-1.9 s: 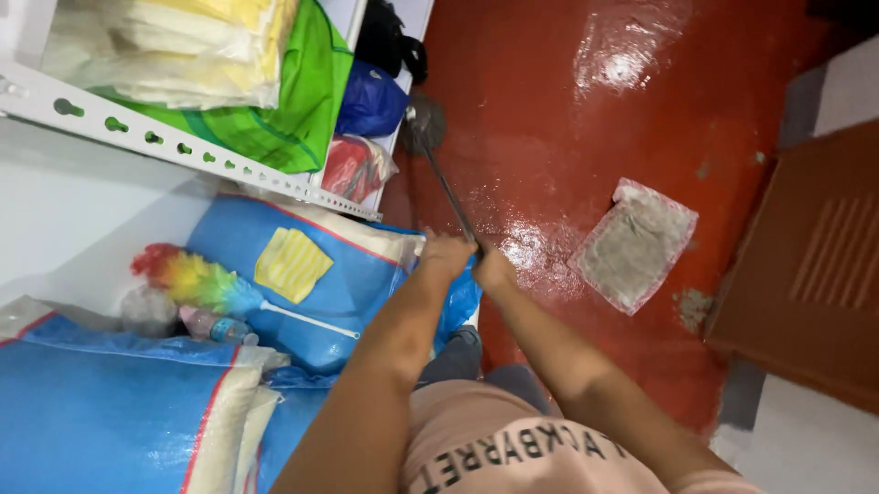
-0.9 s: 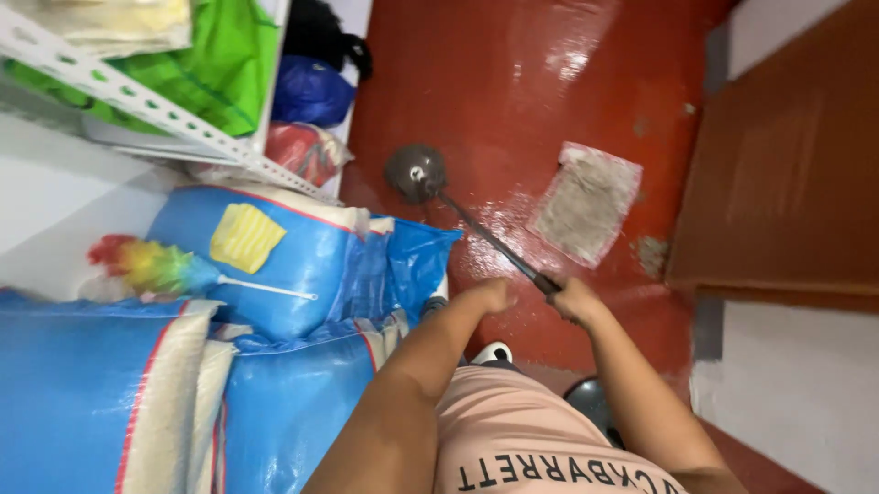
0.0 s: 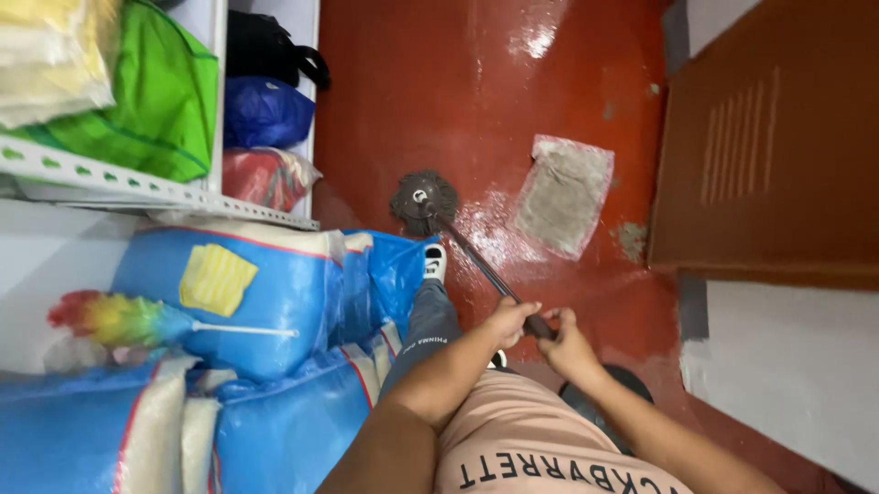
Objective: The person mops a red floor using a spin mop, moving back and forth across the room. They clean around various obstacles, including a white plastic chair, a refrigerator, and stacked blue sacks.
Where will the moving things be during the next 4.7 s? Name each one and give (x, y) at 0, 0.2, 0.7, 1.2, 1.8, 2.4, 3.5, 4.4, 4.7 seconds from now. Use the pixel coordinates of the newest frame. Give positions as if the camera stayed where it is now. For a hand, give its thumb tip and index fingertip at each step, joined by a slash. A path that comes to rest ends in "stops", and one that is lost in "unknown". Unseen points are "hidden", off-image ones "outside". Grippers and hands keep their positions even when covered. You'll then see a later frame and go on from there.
spin mop with round gray head: (460, 242) (439, 198) (389, 79) (420, 104) (499, 218) (464, 153) outside (484, 106) (534, 167)
left hand: (544, 303)/(538, 302) (516, 272)/(516, 269) (423, 171)/(406, 152) (452, 242)/(461, 220) (568, 338)/(586, 296) (510, 223)/(515, 207) (375, 20)/outside (557, 207)/(582, 175) (624, 253)/(623, 254)
right hand: (539, 340)/(544, 318) (505, 299)/(512, 275) (417, 170)/(430, 157) (496, 214)/(498, 196) (600, 352)/(603, 347) (514, 235)/(524, 228) outside (582, 190)/(581, 178) (642, 267)/(642, 250)

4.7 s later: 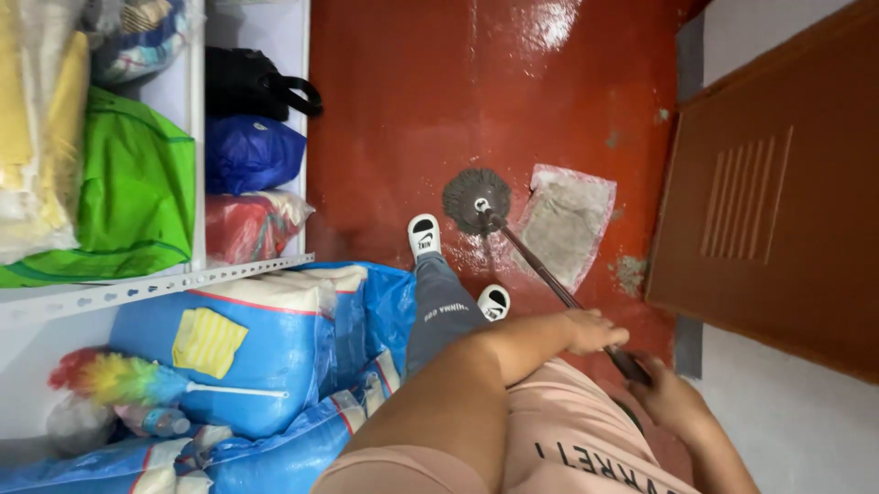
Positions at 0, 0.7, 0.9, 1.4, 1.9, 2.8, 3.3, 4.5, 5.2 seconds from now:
spin mop with round gray head: (522, 250) (455, 101) (412, 28) outside (472, 122) (502, 235) (519, 238) (516, 196) (535, 207)
left hand: (610, 348)/(610, 344) (504, 183)/(512, 184) (439, 123)/(452, 115) (434, 162)/(445, 126) (468, 225)/(475, 182) (516, 269)/(517, 260) (530, 279)/(537, 269) (518, 264)/(524, 249) (553, 267)/(551, 265)
right hand: (624, 380)/(626, 355) (500, 207)/(508, 186) (438, 122)/(449, 112) (469, 104)/(471, 91) (519, 224)/(520, 207) (633, 387)/(638, 364) (556, 339)/(610, 306) (565, 295)/(571, 295) (586, 310)/(578, 307)

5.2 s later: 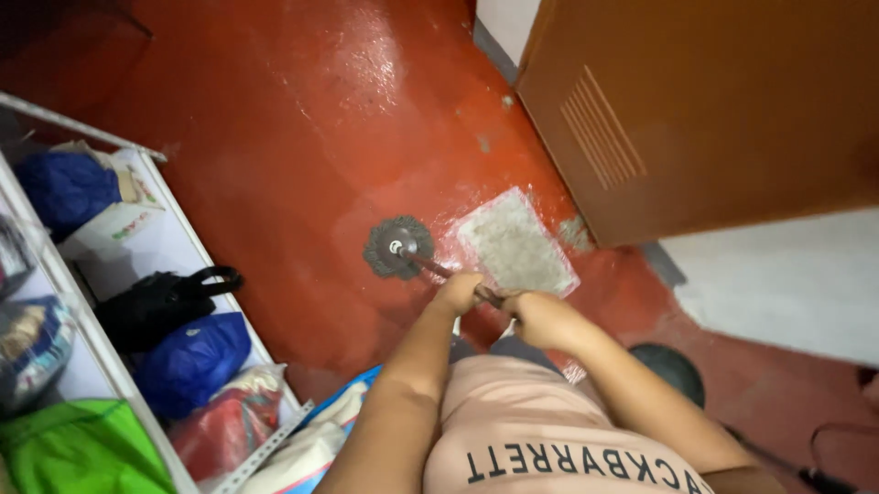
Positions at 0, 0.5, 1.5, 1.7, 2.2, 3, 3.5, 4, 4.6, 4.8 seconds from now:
spin mop with round gray head: (430, 265) (470, 254) (534, 190) (530, 177) (468, 98) (461, 96) (520, 195) (500, 213) (379, 120) (339, 70)
left hand: (486, 294)/(484, 293) (514, 244)/(507, 239) (590, 272)/(589, 260) (590, 253)/(595, 258) (513, 178)/(510, 167) (485, 212)/(491, 210) (608, 268)/(608, 256) (571, 260)/(576, 254) (431, 196)/(433, 174) (394, 172)/(390, 146)
right hand: (512, 328)/(506, 329) (569, 271)/(565, 276) (613, 303)/(604, 262) (619, 293)/(613, 269) (536, 195)/(528, 176) (542, 188)/(535, 172) (631, 284)/(618, 264) (599, 281)/(585, 257) (432, 191)/(434, 174) (380, 133)/(391, 130)

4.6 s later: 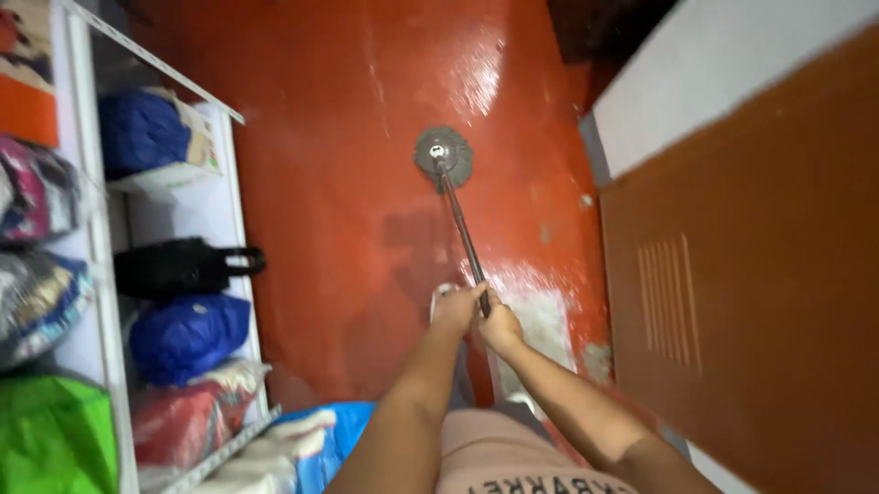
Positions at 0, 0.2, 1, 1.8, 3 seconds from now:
spin mop with round gray head: (456, 210) (439, 148) (487, 189) (547, 330) (684, 469)
left hand: (475, 302)/(486, 279) (449, 264)/(456, 234) (500, 314)/(507, 304) (566, 366)/(567, 361) (658, 468)/(677, 443)
right hand: (478, 314)/(488, 291) (452, 230)/(464, 225) (548, 298)/(549, 271) (563, 429)/(590, 391) outside

